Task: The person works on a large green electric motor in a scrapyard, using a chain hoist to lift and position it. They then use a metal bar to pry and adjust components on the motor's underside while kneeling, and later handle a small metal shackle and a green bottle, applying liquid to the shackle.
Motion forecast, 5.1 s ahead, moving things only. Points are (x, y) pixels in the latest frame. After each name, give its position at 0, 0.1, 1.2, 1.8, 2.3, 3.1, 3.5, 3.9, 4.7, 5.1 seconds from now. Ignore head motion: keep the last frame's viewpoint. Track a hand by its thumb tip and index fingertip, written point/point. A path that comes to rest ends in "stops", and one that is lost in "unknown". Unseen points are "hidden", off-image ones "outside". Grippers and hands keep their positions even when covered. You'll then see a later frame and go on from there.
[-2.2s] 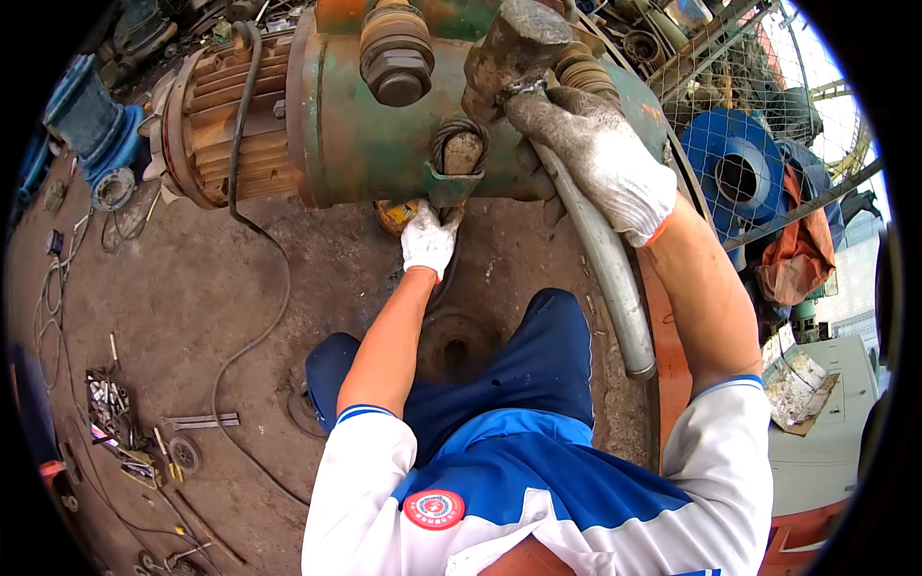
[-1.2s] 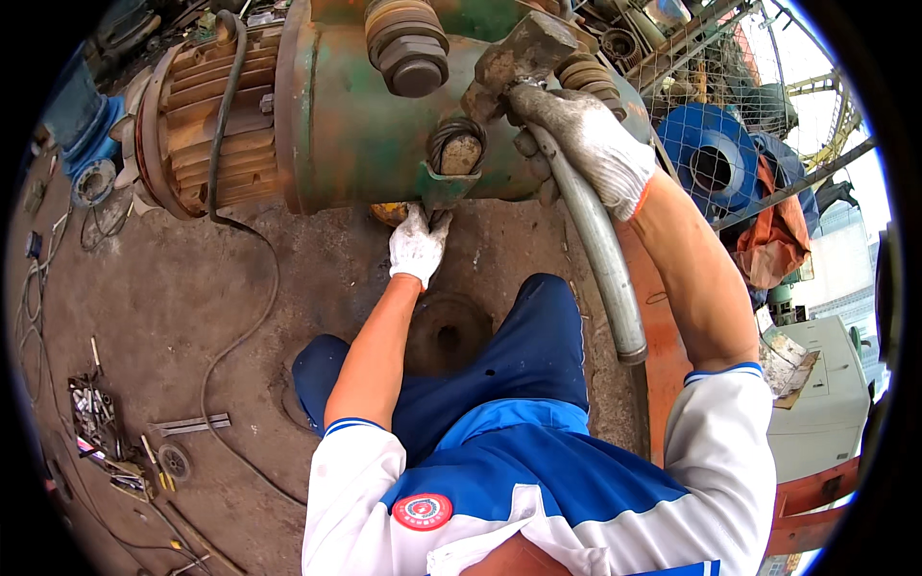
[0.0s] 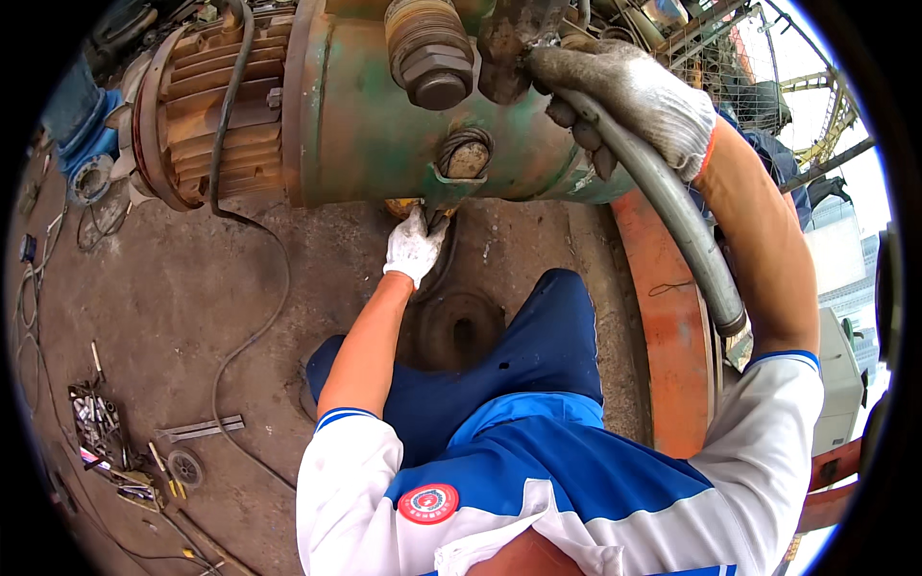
sledgehammer with metal pipe handle: (605, 127) (610, 108) (721, 115) (632, 92) (573, 160) (746, 128) (718, 139) (597, 167) (718, 121) (584, 135)
steel wire rope: (435, 219) (434, 219) (466, 216) (447, 210) (446, 211) (445, 221) (428, 209) (431, 224) (438, 213) (435, 208)
left hand: (446, 222)/(429, 213) (443, 221)/(426, 213) (436, 216)/(418, 207) (460, 217)/(448, 205) (457, 227)/(447, 211) (449, 231)/(441, 225) (440, 226)/(432, 221) (453, 239)/(442, 233) (448, 228)/(438, 220) (440, 226)/(429, 215)
right hand: (521, 76)/(536, 107) (541, 36)/(554, 75) outside (575, 20)/(574, 61) (538, 79)/(550, 106) outside/(690, 10) outside/(658, 0) (570, 108)/(568, 126) outside/(640, 12) (519, 92)/(543, 120)

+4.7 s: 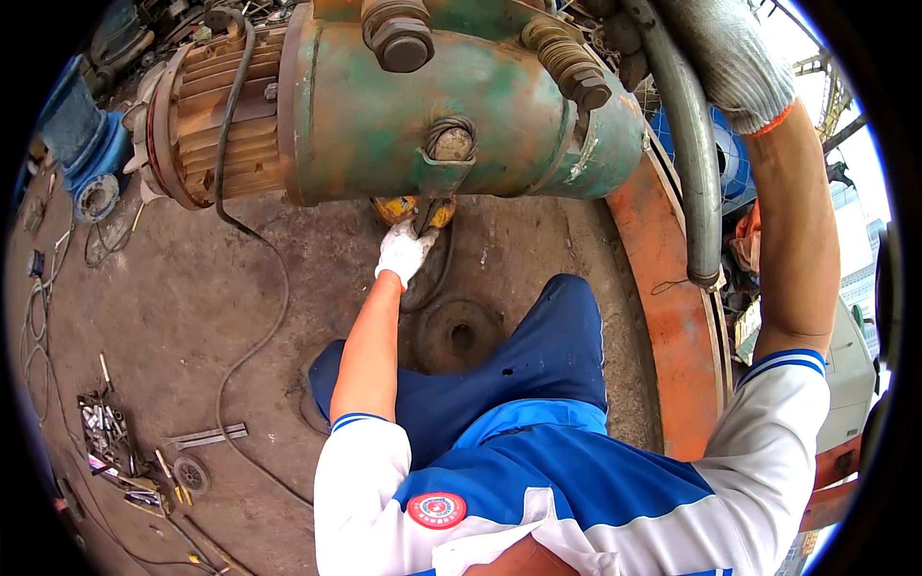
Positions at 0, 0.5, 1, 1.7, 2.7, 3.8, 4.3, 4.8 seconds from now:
sledgehammer with metal pipe handle: (677, 84) (549, 122) (563, 107) (721, 98) (534, 317) (602, 261) (625, 129) (632, 111)
steel wire rope: (424, 217) (421, 213) (414, 214) (444, 217) (425, 211) (453, 197) (444, 200) (448, 202)
left hand: (434, 232)/(425, 224) (426, 230)/(416, 220) (425, 231)/(415, 219) (425, 231)/(416, 221) (447, 210)/(433, 197) (475, 198)/(465, 195) (461, 198)/(446, 199) (455, 210)/(440, 210)
right hand: outside (476, 85)/(508, 112) (487, 38)/(503, 71) outside (523, 283)/(518, 290) (587, 247)/(578, 240) (593, 77)/(586, 89) (580, 71)/(584, 86)

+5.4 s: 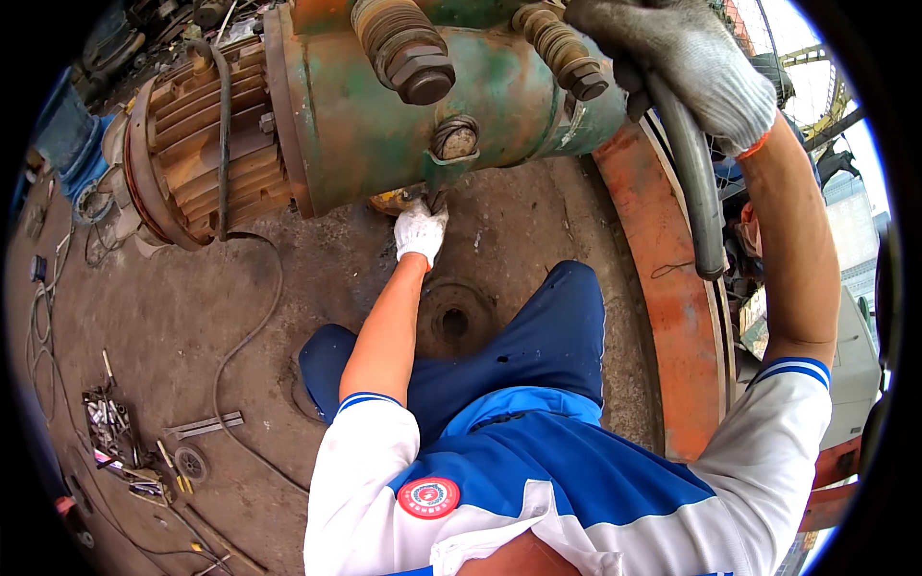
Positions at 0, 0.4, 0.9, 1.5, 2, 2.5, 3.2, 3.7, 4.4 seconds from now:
sledgehammer with metal pipe handle: (666, 101) (609, 146) (622, 178) (656, 183) (647, 241) (471, 160) (705, 96) (700, 64) (547, 146)
steel wire rope: (434, 202) (447, 214) (462, 201) (460, 205) (450, 208) (433, 215) (457, 216) stops
left hand: (453, 202)/(436, 201) (451, 215)/(437, 213) (452, 207)/(440, 202) (446, 215)/(430, 206) (449, 219)/(433, 212) (444, 223)/(431, 218) (459, 222)/(446, 220) stops
right hand: (598, 32)/(598, 35) (556, 111)/(562, 106) (598, 167)/(593, 159) (585, 188)/(587, 178) (579, 224)/(576, 186) (464, 227)/(424, 192) outside outside (525, 148)/(543, 133)

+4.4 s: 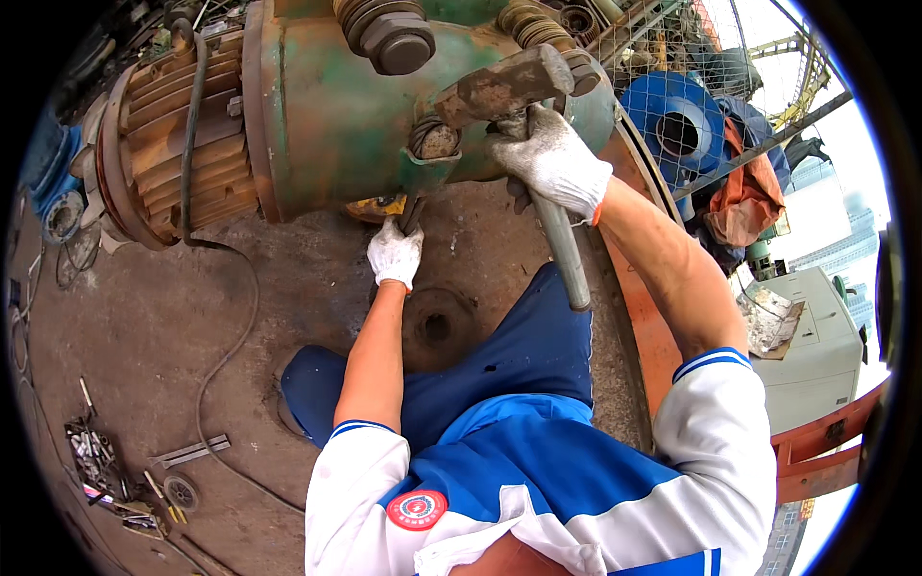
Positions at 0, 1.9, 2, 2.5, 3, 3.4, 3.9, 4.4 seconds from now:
sledgehammer with metal pipe handle: (521, 144) (541, 317) stops
steel wire rope: (412, 216) (438, 256) stops
left hand: (413, 225)/(399, 224) (416, 219)/(373, 218) (427, 297)/(372, 295) outside (723, 302)/(689, 301) (759, 361)/(730, 374) (765, 309)/(737, 316) (659, 408)/(632, 426)
right hand: (497, 148)/(514, 130) (564, 263)/(554, 254) (599, 287)/(584, 278) (736, 361)/(720, 359) (731, 359)/(719, 364) (738, 351)/(736, 354) (742, 344)/(739, 346) (749, 301)/(744, 303)

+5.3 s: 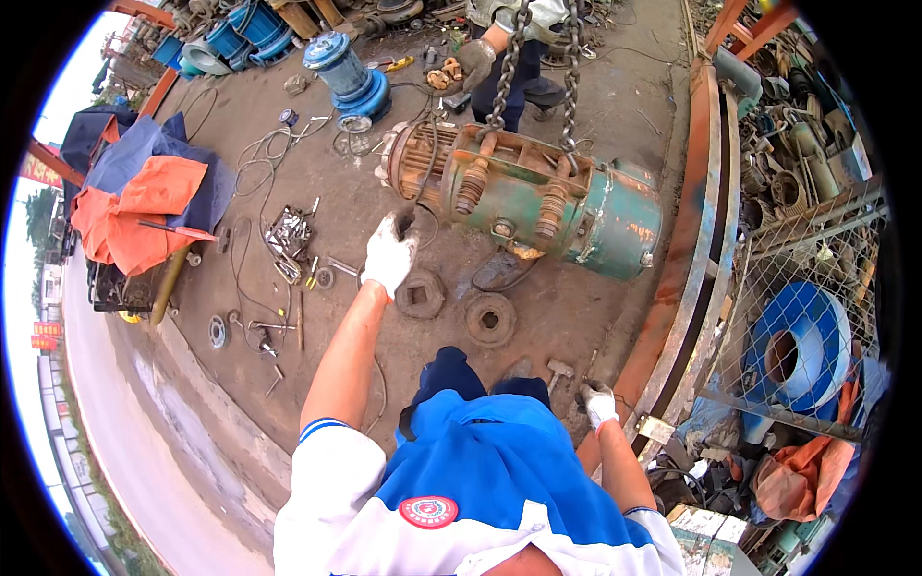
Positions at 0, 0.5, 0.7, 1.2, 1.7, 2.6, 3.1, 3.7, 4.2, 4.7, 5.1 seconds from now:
rusty U-bolt wire rope clamp: (438, 79) (438, 79) (343, 159) (272, 174) (307, 266) (326, 259) (343, 281) (333, 275) (310, 252) (386, 299) (424, 320)
rusty U-bolt wire rope clamp: (452, 68) (452, 68) (452, 68) (452, 68) (452, 68) (452, 68) (452, 68) (265, 183) (343, 260) (368, 315) (400, 327)
left hand: (408, 235)/(403, 215) (350, 164)/(355, 141) (345, 174)/(346, 152) (275, 189)/(285, 181) (308, 275)/(322, 267) (266, 233)/(267, 230) (259, 189)/(278, 188) (249, 185)/(258, 172) (289, 244)/(307, 227) (339, 304)/(353, 296) (387, 316)/(394, 305)
right hand: (580, 386)/(581, 382) (530, 385)/(533, 384) (504, 381)/(511, 381) (458, 303)/(465, 298) (327, 275)/(338, 262) (339, 278)/(340, 254) (349, 289)/(354, 270) (338, 282)/(345, 265) (320, 261)/(327, 240) (400, 289)/(399, 290) (435, 315)/(435, 311)

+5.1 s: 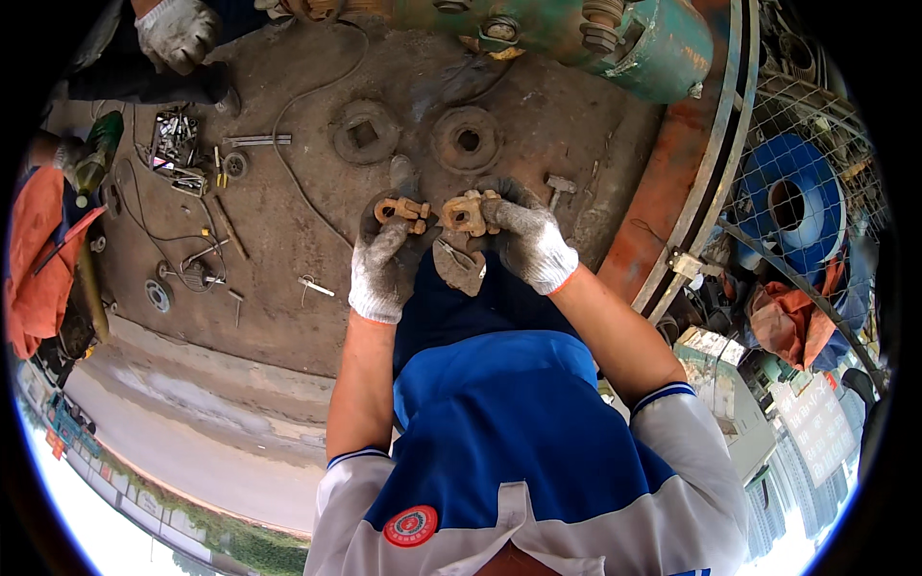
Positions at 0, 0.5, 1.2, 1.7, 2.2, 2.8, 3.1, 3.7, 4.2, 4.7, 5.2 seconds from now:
rusty U-bolt wire rope clamp: (468, 213) (466, 147) (500, 105) (496, 123) (491, 143) stops
rusty U-bolt wire rope clamp: (402, 213) (427, 109) (457, 90) (487, 100) (493, 117) (485, 114) (481, 113) (482, 103) (484, 106) (483, 110) (436, 121)
left hand: (395, 224)/(395, 193) (426, 119)/(421, 98) (448, 89)/(448, 81) (481, 108)/(483, 88) (480, 113)/(481, 111) (478, 109)/(480, 102) (471, 98)/(477, 98) (471, 94)/(480, 93) (476, 97)/(478, 94) (485, 123)/(485, 107) (431, 129)/(436, 117)
right hand: (489, 201)/(479, 187) (475, 137)/(470, 131) (504, 105)/(505, 99) (511, 107)/(504, 101) (506, 113)/(505, 108) (488, 122)/(495, 116) (483, 124)/(493, 117) (484, 115)/(492, 114) (490, 110)/(488, 106) (495, 116)/(495, 115) (440, 118)/(440, 115)

